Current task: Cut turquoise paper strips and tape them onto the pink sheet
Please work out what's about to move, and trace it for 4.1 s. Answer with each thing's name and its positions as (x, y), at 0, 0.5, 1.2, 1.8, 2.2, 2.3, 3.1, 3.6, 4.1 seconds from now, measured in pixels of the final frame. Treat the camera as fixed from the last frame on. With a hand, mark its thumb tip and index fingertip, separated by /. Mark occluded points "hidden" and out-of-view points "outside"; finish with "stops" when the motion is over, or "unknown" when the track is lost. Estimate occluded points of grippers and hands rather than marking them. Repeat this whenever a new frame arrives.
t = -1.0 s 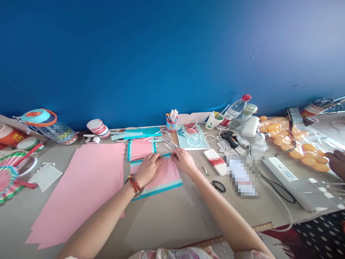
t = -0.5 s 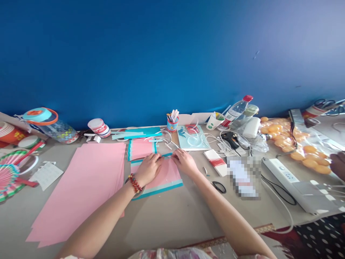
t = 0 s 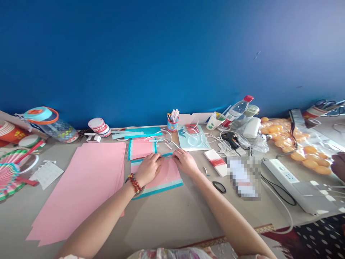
small turquoise paper scrap with tape: hidden hidden hidden (175, 153) (182, 158) (194, 190) stops
left hand: (162, 164)/(165, 162) (161, 164)/(167, 161) (162, 163)/(166, 160) (161, 164)/(168, 159) (160, 164)/(165, 161) (160, 164)/(165, 161) (168, 174)/(172, 173) (169, 188)/(172, 188) (166, 191)/(173, 186)
right hand: (174, 157)/(173, 159) (170, 158)/(166, 157) (174, 156)/(171, 158) (178, 154)/(175, 156) (189, 156)/(186, 157) (191, 159)/(188, 160) (200, 185)/(197, 186) (188, 181)/(184, 181) (175, 181)/(173, 182)

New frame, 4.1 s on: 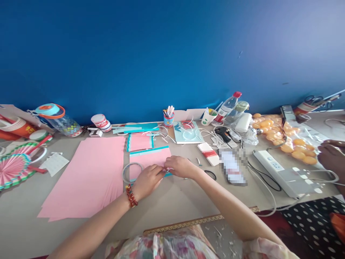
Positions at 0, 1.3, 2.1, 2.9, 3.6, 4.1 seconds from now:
small piece of clear tape with turquoise tip: hidden hidden (175, 169) (173, 169) (164, 169) (163, 166)
left hand: (161, 178)/(168, 173) (163, 176)/(169, 173) (162, 176)/(169, 173) (169, 170)/(169, 168) (161, 164)/(160, 168) (158, 166)/(158, 168)
right hand: (170, 169)/(167, 171) (179, 164)/(180, 166) (177, 167)/(176, 170) (180, 168)/(176, 166) (172, 164)/(172, 165) (166, 168)/(169, 171)

